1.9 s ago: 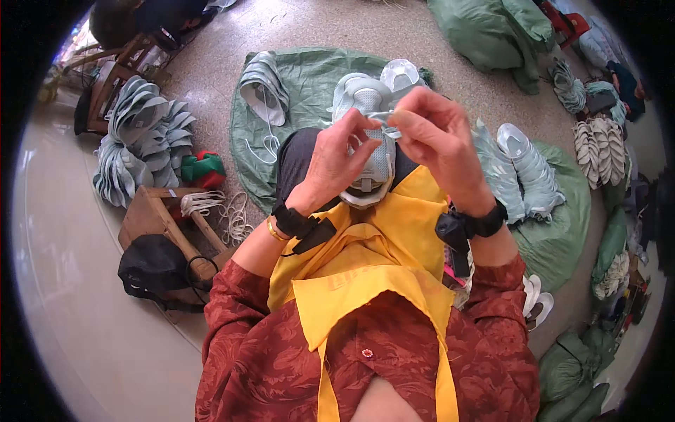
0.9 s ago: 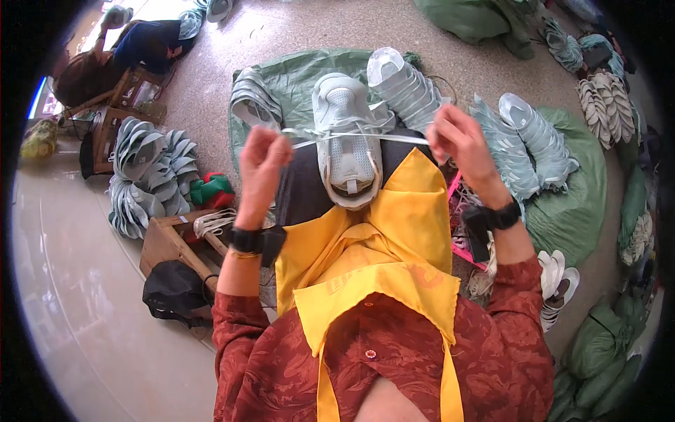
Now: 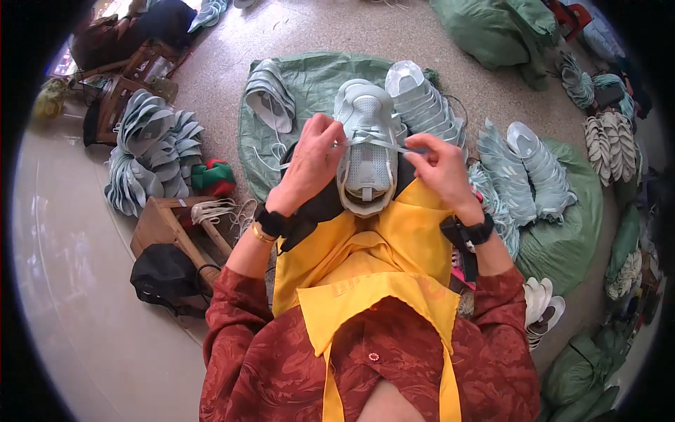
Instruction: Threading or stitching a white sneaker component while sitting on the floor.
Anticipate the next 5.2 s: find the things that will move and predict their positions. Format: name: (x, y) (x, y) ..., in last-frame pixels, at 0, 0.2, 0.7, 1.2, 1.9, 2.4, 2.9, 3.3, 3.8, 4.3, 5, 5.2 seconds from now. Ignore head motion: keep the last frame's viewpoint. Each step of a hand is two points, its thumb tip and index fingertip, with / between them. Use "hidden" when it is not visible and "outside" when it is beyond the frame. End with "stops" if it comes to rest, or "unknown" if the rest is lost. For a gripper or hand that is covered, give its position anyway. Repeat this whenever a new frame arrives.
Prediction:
left hand: (340, 147)/(340, 136) (348, 149)/(338, 146) (345, 139)/(338, 138) (344, 132)/(340, 130) (355, 140)/(337, 148) (347, 143)/(336, 143) (352, 143)/(346, 139) (356, 146)/(344, 144) (354, 147)/(344, 147) (329, 155)/(319, 151) (325, 158)/(318, 152) (321, 155)/(315, 151)
right hand: (413, 155)/(413, 144) (401, 153)/(402, 139) (383, 132)/(385, 131) (378, 128)/(380, 133) (380, 121)/(383, 123) (399, 147)/(401, 148) (449, 168)/(452, 174) (392, 137)/(392, 126) (385, 146)/(382, 126) (391, 150)/(398, 144) (410, 157)/(414, 150) (425, 158)/(425, 149)

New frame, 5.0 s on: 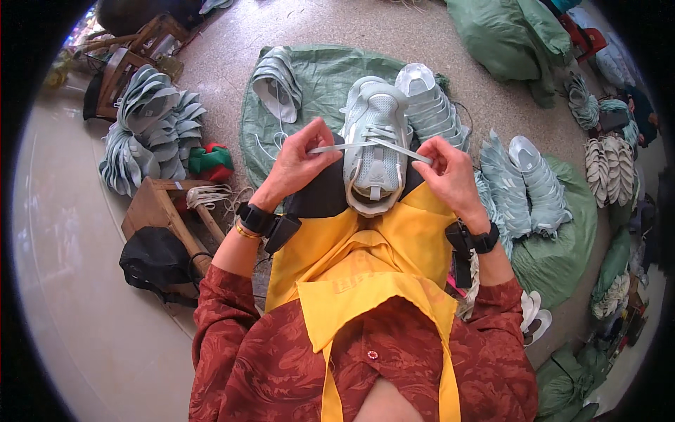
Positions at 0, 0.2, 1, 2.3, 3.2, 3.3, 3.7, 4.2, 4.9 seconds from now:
left hand: (333, 152)/(327, 146) (330, 149)/(324, 144) (187, 147)/(183, 148) (158, 147)/(156, 145) (332, 164)/(327, 165) (334, 159)/(330, 159) (338, 155)/(336, 153) (344, 147)/(341, 147) (351, 138)/(346, 139)
right hand: (419, 161)/(423, 154) (433, 163)/(434, 154) (527, 201)/(524, 193) (508, 205)/(504, 210) (418, 153)/(410, 145) (414, 149)/(407, 139) (410, 148)/(407, 136) (402, 148)/(404, 142) (411, 152)/(413, 148)

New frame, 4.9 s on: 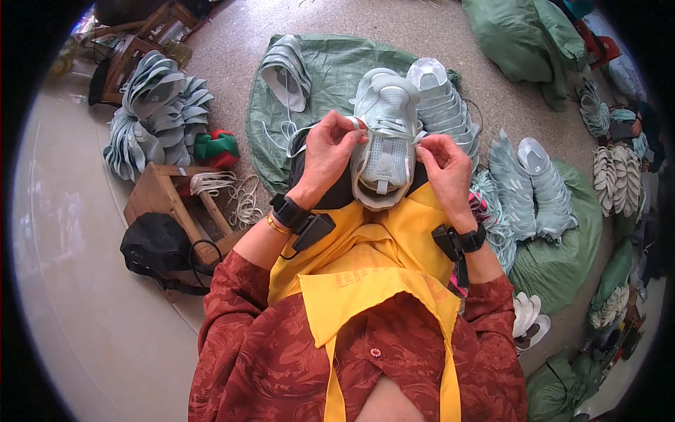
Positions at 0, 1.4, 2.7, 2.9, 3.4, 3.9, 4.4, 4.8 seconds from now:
pale flat shoelace: (387, 131) (388, 127) (396, 139) (403, 134) (391, 141) (384, 139) (386, 138) (389, 142)
left hand: (360, 130)/(355, 130) (372, 142)/(362, 130) (364, 145)/(362, 134) (382, 151)/(381, 140) (334, 130)/(331, 135) (271, 137)/(258, 129) (366, 134)/(359, 133) (371, 143)/(363, 134)
right hand: (421, 147)/(422, 143) (417, 148)/(415, 145) (455, 152)/(456, 159) (454, 145)/(450, 147) (494, 157)/(491, 169) (500, 186)/(496, 183) (423, 163)/(424, 160) (455, 180)/(455, 184)

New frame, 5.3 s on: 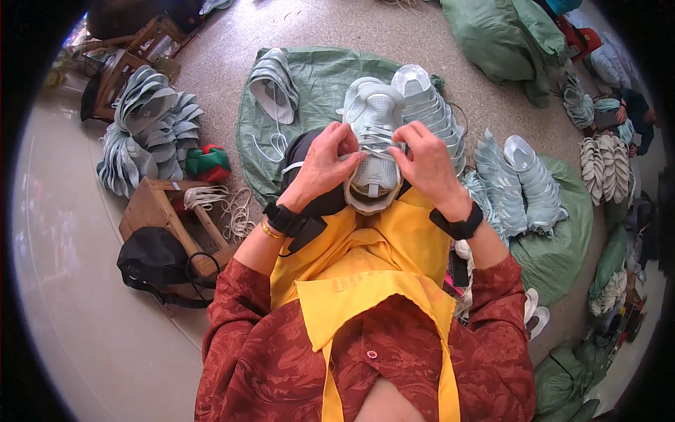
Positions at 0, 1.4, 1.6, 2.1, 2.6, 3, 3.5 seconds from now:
left hand: (363, 155)/(351, 148) (347, 164)/(339, 159) (348, 164)/(340, 159) (345, 163)/(340, 158) (345, 160)/(339, 157) (331, 153)/(328, 155) (358, 156)/(354, 154)
right hand: (396, 147)/(401, 141) (413, 163)/(413, 163) (417, 152)/(418, 150) (422, 120)/(420, 114) (376, 124)/(374, 122) (427, 143)/(432, 163) (469, 158)/(473, 180)

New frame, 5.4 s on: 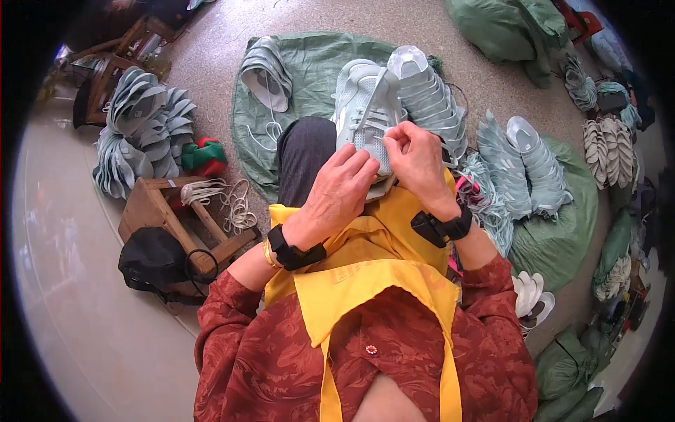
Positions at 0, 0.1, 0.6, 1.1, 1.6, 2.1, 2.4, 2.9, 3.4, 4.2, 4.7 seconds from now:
pale flat shoelace: (372, 122) (372, 122) (370, 123) (369, 122) (369, 121) (366, 130) (358, 128) (363, 127) (387, 128) (363, 133) (368, 125)
left hand: (369, 181)/(372, 172) (369, 181)/(372, 172) (368, 181)/(371, 171) (365, 161)/(356, 159) (357, 136)/(353, 133) (217, 106)/(223, 103) (128, 152)/(131, 140) (220, 126)/(220, 126) (385, 132)/(382, 121) (284, 94)/(267, 104) (365, 152)/(366, 141)
right hand: (388, 137)/(392, 139) (388, 136)/(392, 138) (374, 137)/(375, 138) (374, 132)/(373, 137) (370, 133)/(370, 137) (404, 127)/(400, 128) (383, 119)/(378, 112) (380, 118)/(383, 115) (431, 140)/(429, 132) (435, 166)/(439, 159) (375, 157)/(379, 147)

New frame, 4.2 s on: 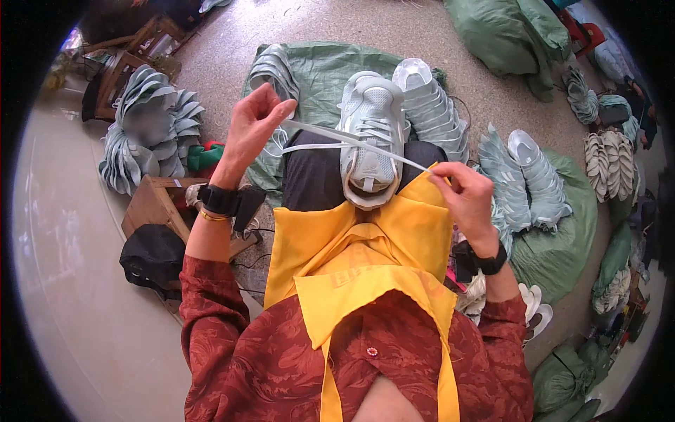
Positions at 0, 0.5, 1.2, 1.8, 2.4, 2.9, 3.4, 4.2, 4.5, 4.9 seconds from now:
left hand: (292, 102)/(276, 111) (368, 162)/(369, 151) (355, 149)/(349, 147) (360, 149)/(358, 146) (363, 143)/(360, 142) (363, 139)/(359, 137) (358, 137)/(356, 134) (350, 141)/(349, 132) (338, 147)/(335, 142) (339, 147)/(332, 143)
right hand: (435, 177)/(439, 170) (377, 166)/(381, 157) (378, 187)/(372, 181) (381, 183)/(382, 177) (385, 151)/(387, 143) (389, 147)/(389, 142) (396, 147)/(397, 146) (554, 172)/(550, 165) (456, 160)/(456, 148) (407, 151)/(408, 142)

